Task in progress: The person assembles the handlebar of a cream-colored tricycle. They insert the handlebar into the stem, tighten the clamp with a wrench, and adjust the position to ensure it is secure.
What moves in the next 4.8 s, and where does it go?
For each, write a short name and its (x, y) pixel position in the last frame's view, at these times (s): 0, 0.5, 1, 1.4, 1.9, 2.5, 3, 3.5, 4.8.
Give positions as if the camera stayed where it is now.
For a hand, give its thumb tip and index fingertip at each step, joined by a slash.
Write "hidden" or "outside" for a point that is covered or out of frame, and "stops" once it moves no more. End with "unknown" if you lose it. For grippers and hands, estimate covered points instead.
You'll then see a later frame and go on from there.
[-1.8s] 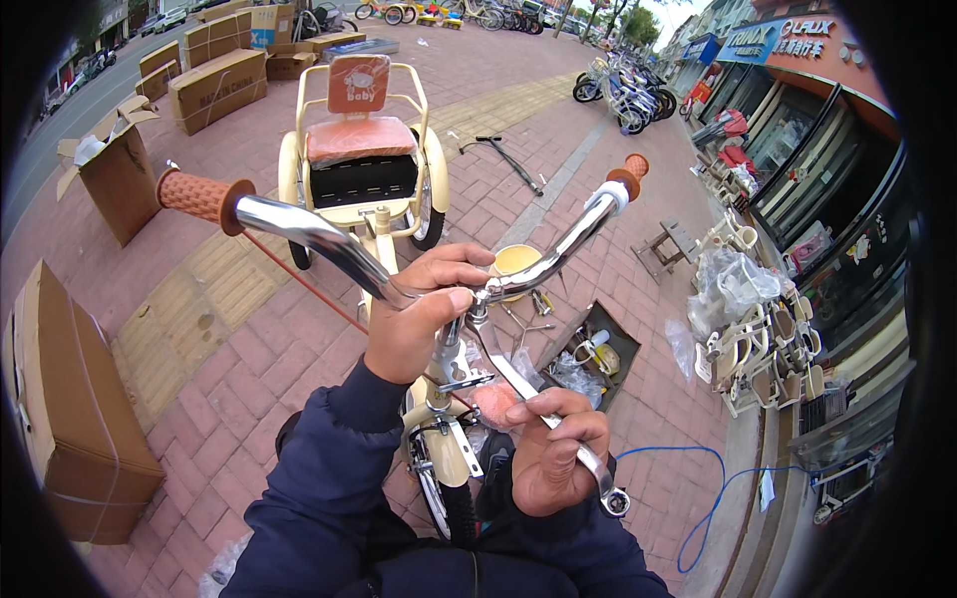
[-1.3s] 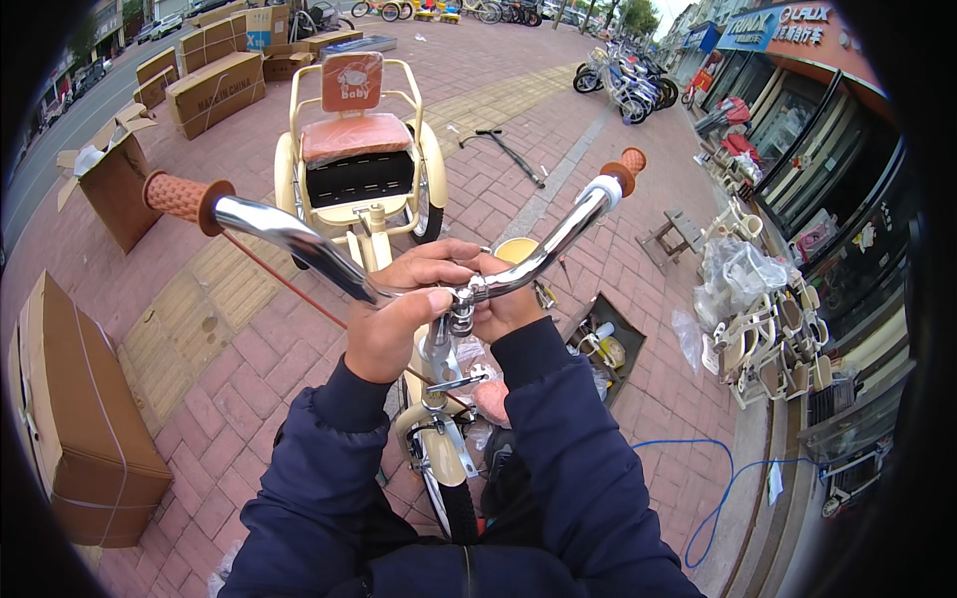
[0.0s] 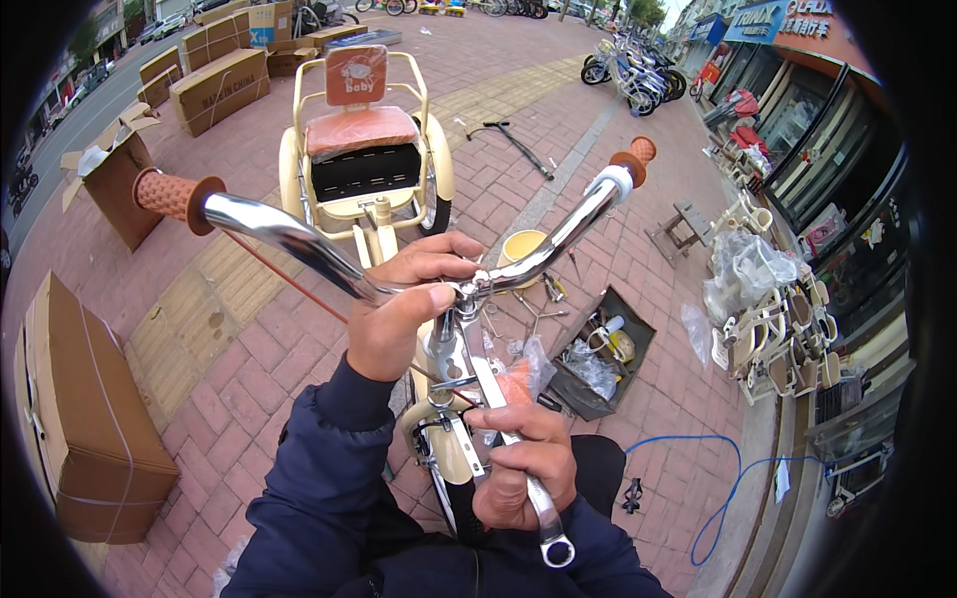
silver ring wrench: (511, 434) (542, 406) (568, 382) (517, 427) (536, 412) (557, 395) (552, 403) hidden hidden
right hand: (490, 477)/(500, 448) (468, 246)/(450, 255) (620, 384)/(591, 377) (510, 476)/(518, 438) (468, 244)/(451, 254) (617, 418)/(576, 401) (620, 412)/(576, 399) (487, 246)/(464, 256) (471, 235)/(457, 251)

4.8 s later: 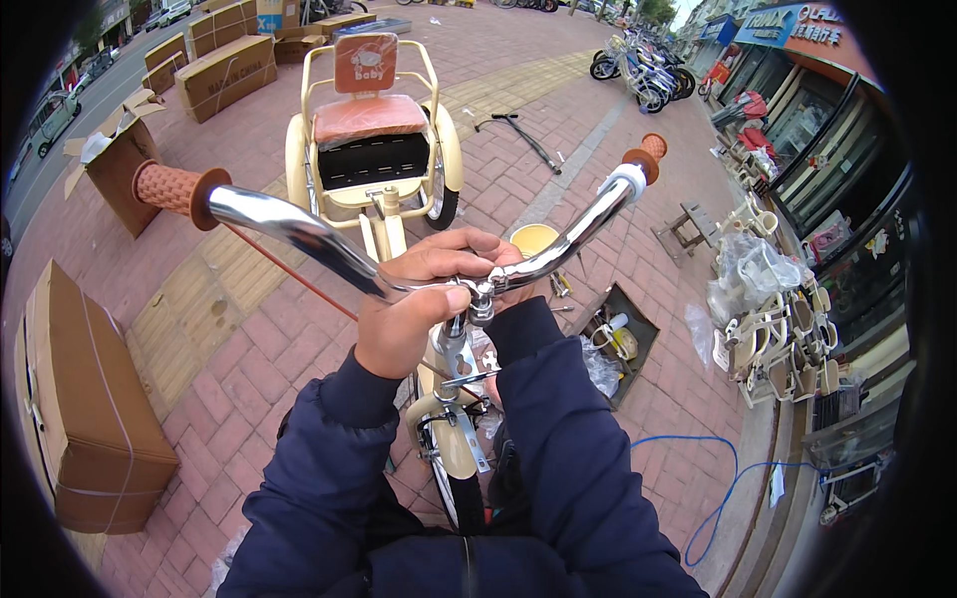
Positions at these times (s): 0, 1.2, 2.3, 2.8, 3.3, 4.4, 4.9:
silver ring wrench: hidden (545, 312) (548, 407) (536, 301) (575, 355) (521, 284) (591, 333)
chrome handlebar with brown grips: (478, 287) (477, 285) (476, 282) (478, 286) (475, 281) (470, 274) (442, 235)
left hand: (456, 303)/(491, 271) (443, 300)/(485, 270) (446, 290)/(484, 260) (445, 304)/(486, 267) (432, 284)/(488, 260) (438, 285)/(472, 259) (404, 222)/(445, 207)
right hand: (481, 229)/(468, 244) (575, 268)/(558, 253) (616, 454)/(554, 423) (558, 261)/(537, 252) (638, 331)/(604, 328) (558, 253)/(532, 239) (612, 266)/(591, 264)

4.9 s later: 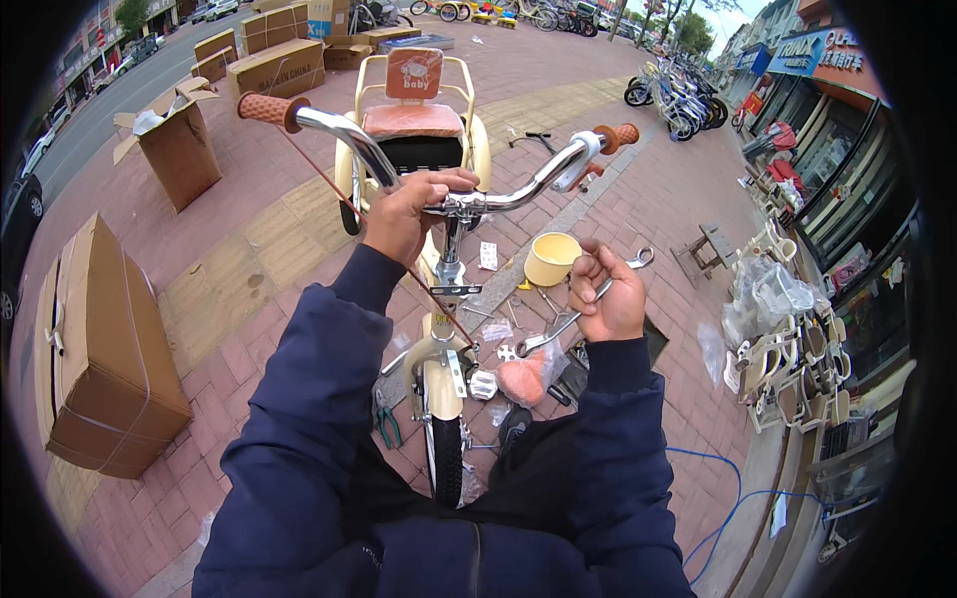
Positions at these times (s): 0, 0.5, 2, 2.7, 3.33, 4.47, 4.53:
silver ring wrench: (586, 305) (546, 278) (540, 218) (511, 211) (529, 218) (509, 234) (509, 233)
chrome handlebar with brown grips: (462, 203) (432, 203) (438, 211) (440, 211) (434, 212) stops
left hand: (434, 190)/(466, 183) (410, 184)/(437, 179) (356, 113)/(350, 145) (366, 118)/(357, 144) (406, 189)/(413, 192) (404, 183)/(426, 179) (402, 184)/(424, 180)
right hand: (606, 248)/(587, 243) (563, 201)/(534, 210) (556, 133)/(525, 163) (535, 136)/(532, 162) (533, 186)/(493, 203) (506, 149)/(483, 177) (504, 151)/(481, 179)

